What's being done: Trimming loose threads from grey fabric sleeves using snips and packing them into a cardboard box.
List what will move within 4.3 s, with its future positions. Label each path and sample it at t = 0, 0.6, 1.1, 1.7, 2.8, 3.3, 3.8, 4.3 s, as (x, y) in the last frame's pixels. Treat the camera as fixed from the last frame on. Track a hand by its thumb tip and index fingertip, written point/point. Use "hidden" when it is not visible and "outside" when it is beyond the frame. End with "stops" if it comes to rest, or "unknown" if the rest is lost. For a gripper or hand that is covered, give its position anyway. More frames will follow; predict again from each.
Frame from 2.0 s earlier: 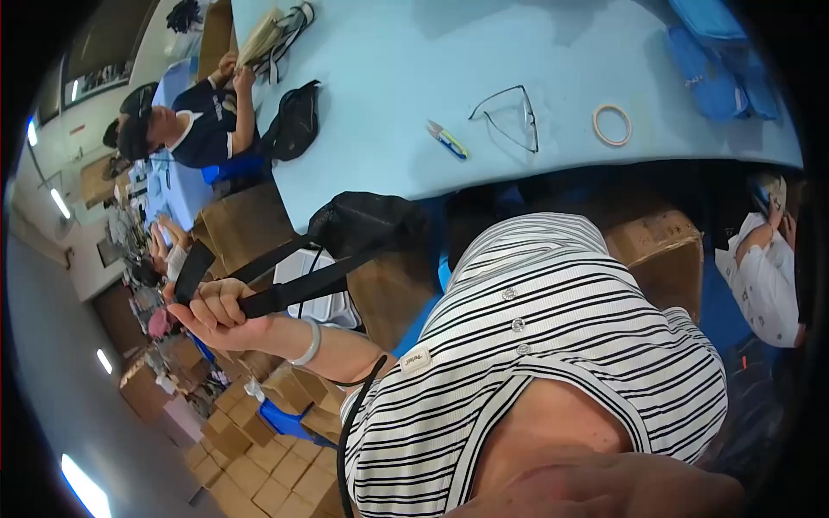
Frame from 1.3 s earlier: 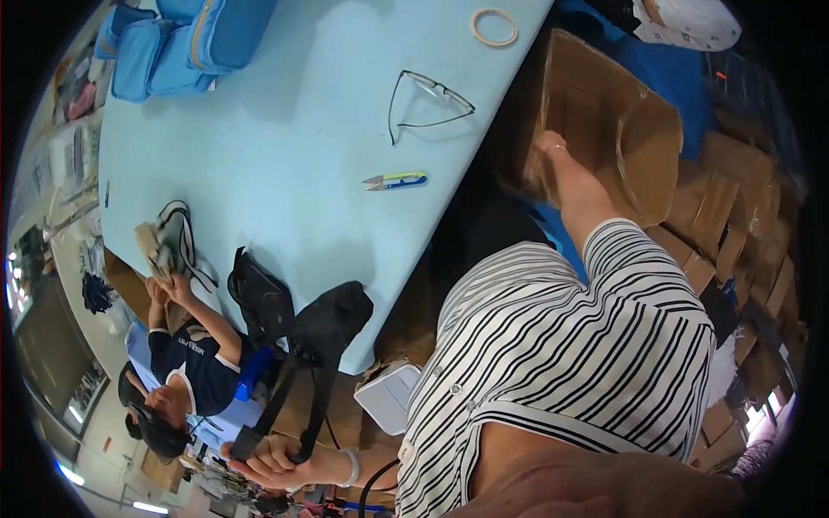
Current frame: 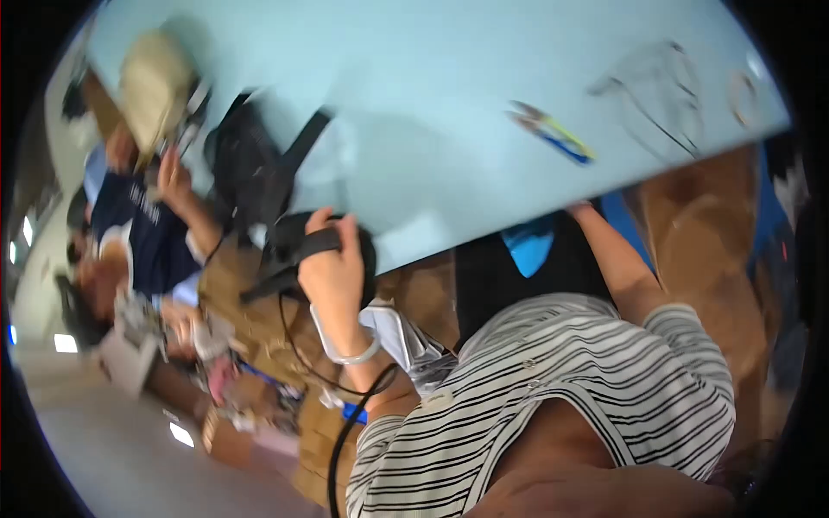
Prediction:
black mesh cap with strap: (317, 256) (332, 265) (343, 258) (338, 227) (335, 215) stops
thin-framed eyeglasses: (661, 97) (661, 97) (661, 97) (661, 97) (661, 97) (661, 97) (661, 97) (699, 64)
blue and yellow thread snips: (553, 133) (553, 133) (553, 133) (553, 133) (553, 133) (553, 133) (567, 132) (565, 175)
left hand: (338, 216)/(323, 210) (308, 331)/(297, 315) (329, 289)/(307, 283) (343, 267)/(310, 283) (348, 241)/(307, 244) (375, 253)/(353, 252) (421, 286)/(404, 277) (489, 275)/(478, 258)
right hand: (528, 177)/(527, 172) (467, 207)/(465, 204) (494, 186)/(491, 182) (549, 166)/(548, 159) (540, 167)/(537, 160) (577, 194)/(571, 186) (577, 115)/(574, 103) (714, 104)/(718, 97)

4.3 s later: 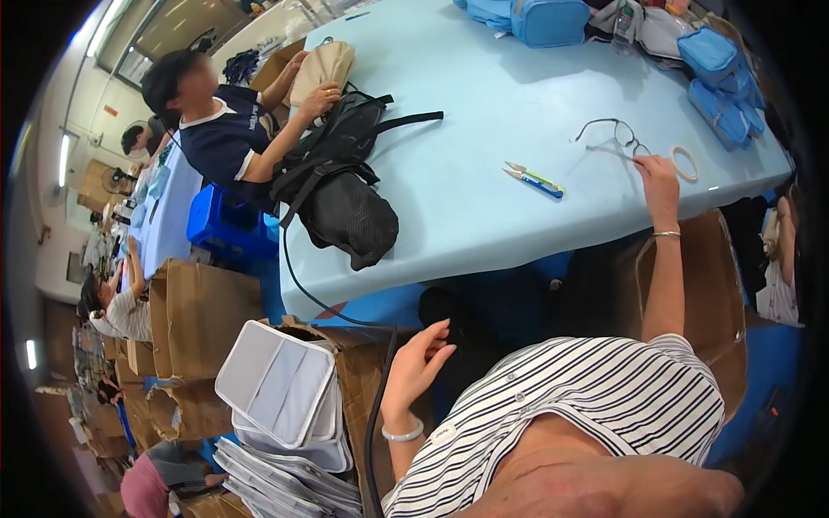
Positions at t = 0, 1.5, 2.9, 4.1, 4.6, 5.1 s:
thin-framed eyeglasses: (619, 140) (570, 383) hidden hidden hidden hidden
left hand: (451, 348)/(445, 321) outside (543, 384)/(547, 340) outside outside outside
right hand: (639, 163)/(640, 157) (647, 365)/(660, 369) (633, 289)/(633, 286) (392, 458)/(388, 459) (294, 468)/(287, 438) (324, 485)/(299, 474)

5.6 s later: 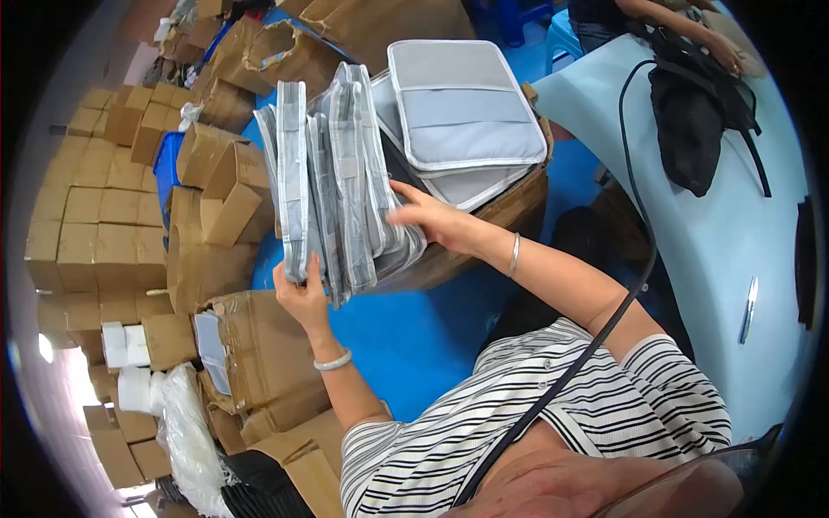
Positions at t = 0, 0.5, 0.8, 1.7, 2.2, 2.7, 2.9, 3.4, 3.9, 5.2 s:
stack of grey fabric sleeves: (334, 184) (326, 185) (299, 161) hidden (768, 230) stops
stack of grey fabric sleeves: (453, 140) (453, 140) (453, 140) (453, 140) (453, 140) (453, 140) (430, 146) (425, 151) (424, 150) hidden
grey fabric sleeve with white trim: (465, 106) (465, 106) (465, 106) (465, 106) (465, 106) (465, 106) (465, 106) (457, 111) (444, 119) hidden
left hand: (313, 254)/(303, 257) (321, 279)/(311, 281) (299, 290)/(285, 293) unknown
right hand: (392, 221)/(387, 187) (388, 238)/(367, 196) (384, 240)/(356, 184) (779, 152)/(783, 166) (751, 152)/(742, 125) (707, 113)/(702, 77) (575, 97)/(552, 73) (491, 125)/(519, 88) (489, 148)/(508, 86) unknown

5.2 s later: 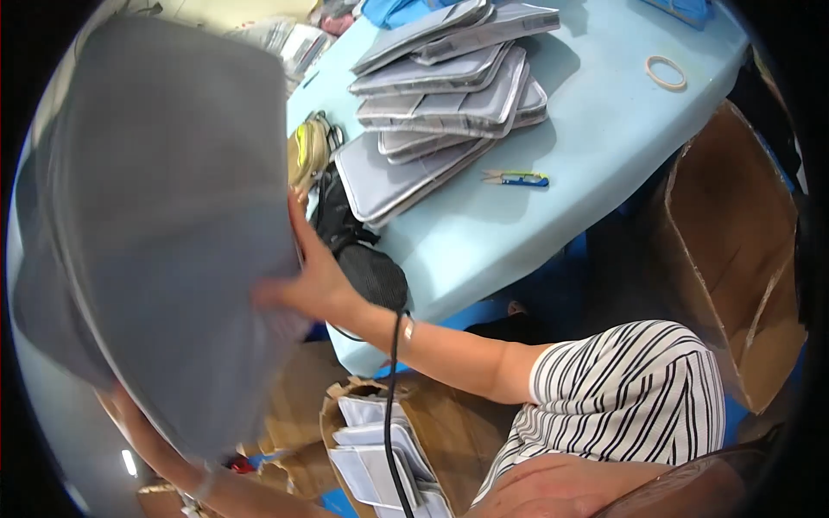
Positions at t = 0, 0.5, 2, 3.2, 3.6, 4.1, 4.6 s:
blue and yellow thread snips: (517, 177) (517, 177) (517, 177) (517, 177) (517, 177) (498, 176) (549, 134)
stack of grey fabric sleeves: (440, 110) (440, 110) (440, 110) (431, 125) (430, 117) (414, 129) (414, 129)
stack of grey fabric sleeves: (155, 246) (399, 42) (398, 26) (415, 19) (415, 13) (428, 12) (428, 12)
grey fabric sleeve with white trim: (175, 233) (343, 12) outside outside outside outside outside
left hand: (108, 368)/(105, 340) (343, 81)/(362, 27) (255, 173)/(207, 135) (428, 192)/(397, 174) (418, 163)/(391, 150) (402, 143)/(375, 132) outside
right hand: (250, 292)/(290, 190) (349, 128)/(322, 127) (457, 59)/(395, 44) (510, 106)/(472, 104) (513, 101)/(472, 97) (517, 180)/(504, 171) (556, 139)/(551, 139)

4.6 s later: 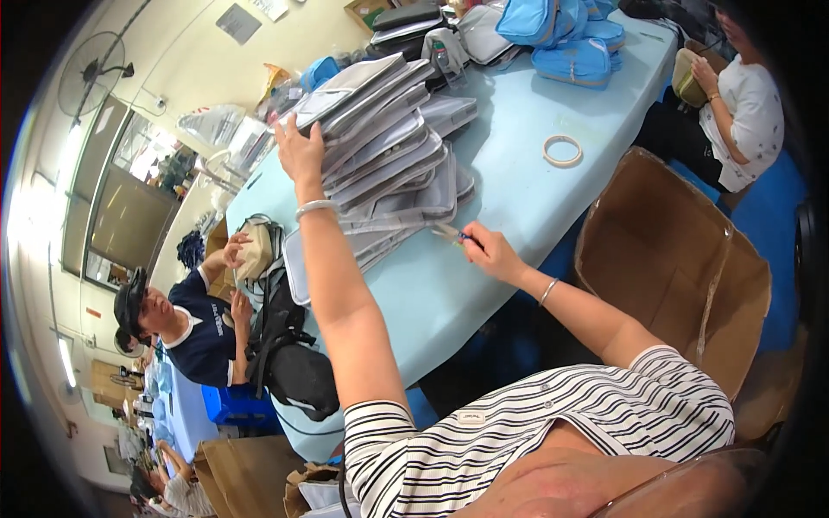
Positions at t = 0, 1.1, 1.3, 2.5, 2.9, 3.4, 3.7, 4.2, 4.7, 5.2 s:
blue and yellow thread snips: (461, 237) (559, 231) (543, 272) (504, 305) (486, 328) (477, 332) (479, 329) (482, 336) (479, 335) (512, 318)
grey fabric sleeve with white trim: (343, 91) (433, 275) (441, 297) (418, 304) stops
left hand: (316, 122)/(291, 112) (311, 293)/(323, 290) (334, 282)/(341, 298) (457, 332)/(448, 330) (448, 335)/(447, 332) (447, 336)/(445, 334) (451, 340)/(448, 338) (459, 342)/(455, 343) (459, 341)/(455, 342) (480, 333)/(472, 328)
right hand: (469, 239)/(466, 239) (546, 217)/(529, 215) (524, 275)/(522, 262) (505, 306)/(494, 280) (492, 330)/(491, 313) (483, 333)/(485, 320) (487, 332)/(489, 319) (489, 339)/(493, 325) (485, 337)/(490, 324) (518, 325)/(519, 307)

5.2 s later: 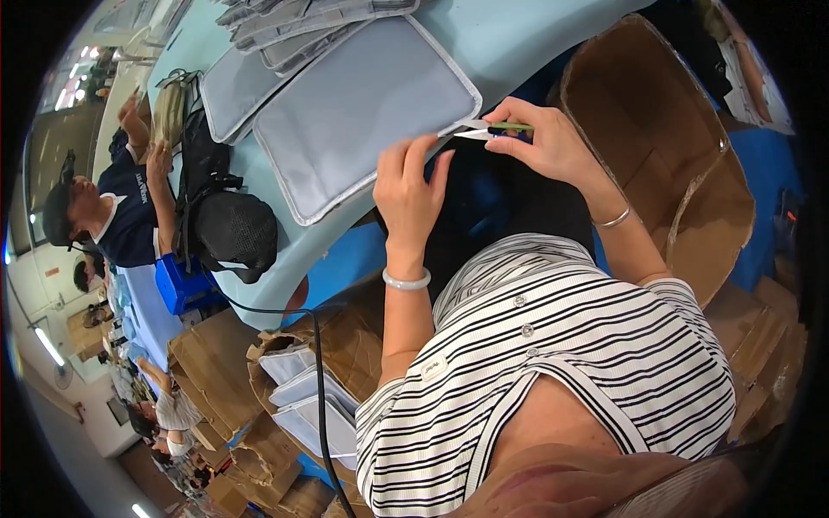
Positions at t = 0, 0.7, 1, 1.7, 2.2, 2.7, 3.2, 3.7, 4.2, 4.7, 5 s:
blue and yellow thread snips: (492, 129) (455, 133) (454, 133) (493, 134) (468, 144) (464, 141) (462, 138) (457, 159) (436, 163) (431, 163) (471, 155)
left hand: (444, 152)/(433, 145) (414, 137)/(409, 138) (412, 140)/(408, 142) (433, 152)/(438, 155) (446, 169)/(449, 172) (448, 170)/(450, 172) (447, 172)/(450, 173) (415, 176)/(398, 174) (416, 182)/(420, 181) (417, 183)/(423, 184) (435, 174)/(441, 174)
right hand: (494, 146)/(495, 124) (459, 142)/(466, 129) (458, 139)/(465, 127) (494, 143)/(496, 126) (467, 151)/(473, 137) (463, 148)/(472, 137) (458, 145)/(467, 137) (457, 172)/(462, 152) (440, 173)/(441, 155) (434, 172)/(439, 159) (468, 165)/(475, 149)

